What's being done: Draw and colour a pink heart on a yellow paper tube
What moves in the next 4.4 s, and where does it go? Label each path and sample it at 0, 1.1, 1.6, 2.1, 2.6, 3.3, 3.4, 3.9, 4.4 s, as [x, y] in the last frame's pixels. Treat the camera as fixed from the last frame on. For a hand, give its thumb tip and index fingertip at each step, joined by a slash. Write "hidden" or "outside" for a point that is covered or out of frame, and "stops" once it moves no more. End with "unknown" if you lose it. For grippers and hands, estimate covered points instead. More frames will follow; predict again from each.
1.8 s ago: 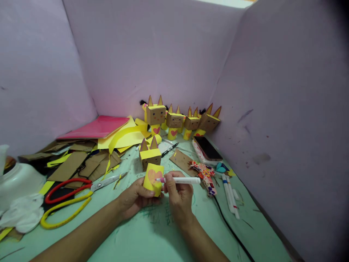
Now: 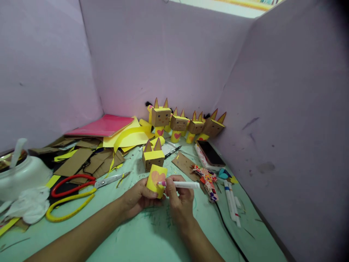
yellow paper tube with pink heart: [157, 180] [157, 183] [156, 185] [158, 186] [158, 187] [158, 186] [158, 187] [156, 184] [157, 184]
white marker with pink tip: [180, 184] [190, 183] [191, 185] [188, 186] [185, 186] [186, 186] [188, 186] [193, 193] [187, 194]
right hand: [168, 180]/[164, 184] [179, 177]/[174, 181] [179, 176]/[175, 182] [175, 180]/[172, 183] [171, 181]/[169, 184] [173, 180]/[170, 184] [175, 180]/[172, 180] [181, 185]/[178, 187] [174, 189]/[172, 188]

